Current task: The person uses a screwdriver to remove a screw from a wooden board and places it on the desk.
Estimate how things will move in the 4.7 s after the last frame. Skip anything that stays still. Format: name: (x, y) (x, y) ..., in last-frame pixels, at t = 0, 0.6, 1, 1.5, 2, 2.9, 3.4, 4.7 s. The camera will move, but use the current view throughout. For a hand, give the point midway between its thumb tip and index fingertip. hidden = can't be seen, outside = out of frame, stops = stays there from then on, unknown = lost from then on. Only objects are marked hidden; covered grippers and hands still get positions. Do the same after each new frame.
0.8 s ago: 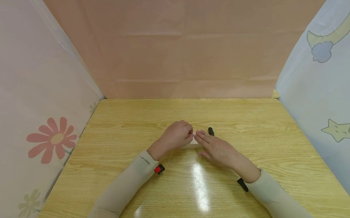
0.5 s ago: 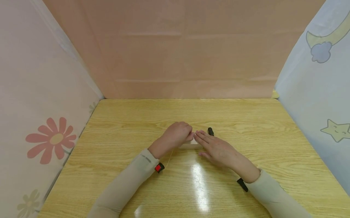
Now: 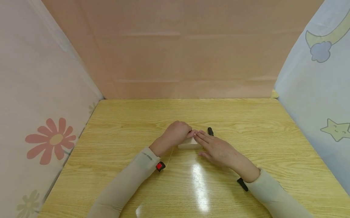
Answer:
small dark screw: hidden hidden hidden (190, 134) (188, 133) (186, 132) (177, 131) (167, 144)
left hand: (194, 136) (195, 136) (196, 136) (195, 135) (194, 137) (187, 134) (178, 133) (169, 143)

